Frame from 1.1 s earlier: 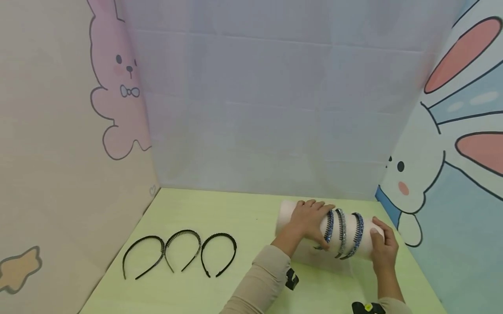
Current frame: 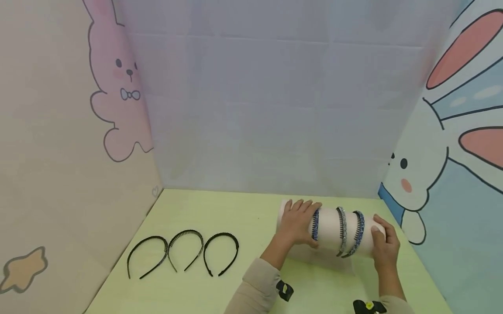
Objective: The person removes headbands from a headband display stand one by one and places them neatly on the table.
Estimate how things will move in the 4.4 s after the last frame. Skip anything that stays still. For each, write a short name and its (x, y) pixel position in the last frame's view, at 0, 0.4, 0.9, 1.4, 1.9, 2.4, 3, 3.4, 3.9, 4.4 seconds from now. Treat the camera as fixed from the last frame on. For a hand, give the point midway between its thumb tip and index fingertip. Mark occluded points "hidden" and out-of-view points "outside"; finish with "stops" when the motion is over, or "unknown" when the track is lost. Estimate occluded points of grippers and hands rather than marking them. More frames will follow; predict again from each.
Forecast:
blue rhinestone headband: (315, 225) (310, 225) (304, 223) (302, 222) (299, 221) (299, 221) (296, 221) (293, 221) (289, 220) (286, 219)
left hand: (319, 224) (314, 223) (309, 222) (306, 221) (305, 221) (304, 221) (302, 220) (298, 221) (294, 220) (292, 219)

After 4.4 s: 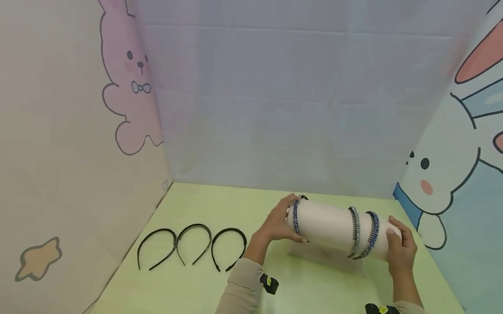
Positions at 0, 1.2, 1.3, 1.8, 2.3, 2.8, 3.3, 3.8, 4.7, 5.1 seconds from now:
blue rhinestone headband: (296, 218) (292, 217) (292, 217) (286, 217) (278, 226) (272, 226) (272, 236) (269, 240) (266, 246) (266, 250)
left hand: (302, 219) (299, 217) (298, 216) (292, 216) (282, 223) (274, 222) (272, 228) (268, 231) (267, 240) (268, 244)

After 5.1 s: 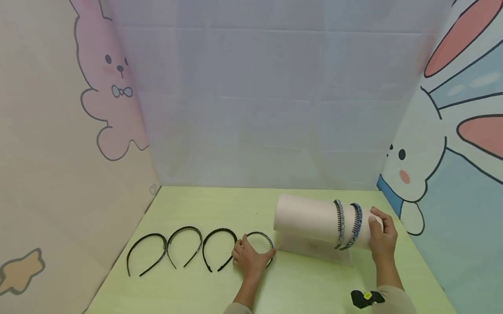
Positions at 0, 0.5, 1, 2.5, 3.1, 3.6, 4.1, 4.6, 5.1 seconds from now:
left hand: (259, 242) (262, 246) (262, 246) (259, 233) (247, 222) (248, 215) (254, 211) (262, 210) (273, 203)

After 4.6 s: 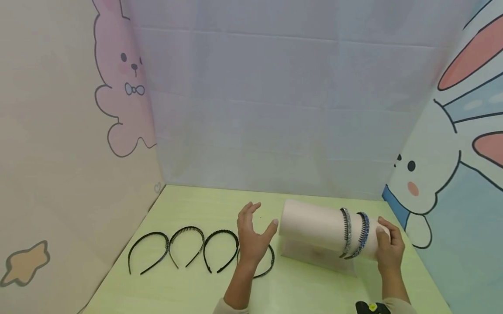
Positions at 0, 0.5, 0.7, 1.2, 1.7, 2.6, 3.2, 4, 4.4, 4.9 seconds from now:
left hand: (267, 212) (279, 206) (285, 201) (309, 198) (331, 207) (352, 216) (357, 218) (350, 224) (349, 227) (347, 227)

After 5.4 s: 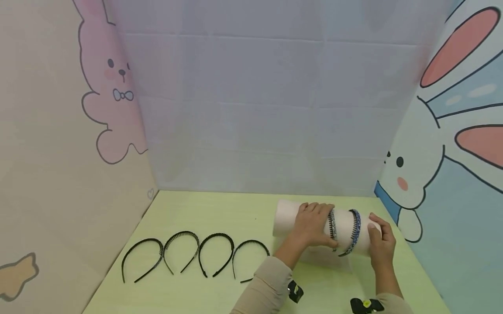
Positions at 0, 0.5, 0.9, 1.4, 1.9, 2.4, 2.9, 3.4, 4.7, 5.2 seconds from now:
silver rhinestone headband: (332, 227) (332, 227) (328, 226) (322, 224) (317, 224) (314, 223) (306, 222) (301, 222) (292, 221) (290, 221)
left hand: (335, 225) (335, 225) (331, 224) (324, 223) (321, 222) (317, 221) (310, 220) (304, 219) (296, 219) (294, 220)

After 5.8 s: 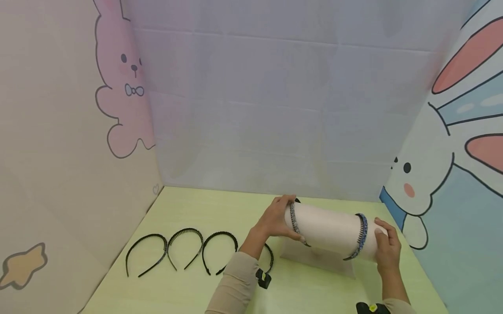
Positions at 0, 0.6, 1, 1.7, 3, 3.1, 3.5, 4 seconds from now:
silver rhinestone headband: (294, 221) (292, 220) (291, 219) (288, 219) (275, 223) (274, 223) (270, 230) (269, 239)
left hand: (298, 217) (295, 215) (295, 214) (292, 216) (280, 219) (279, 221) (273, 226) (272, 235)

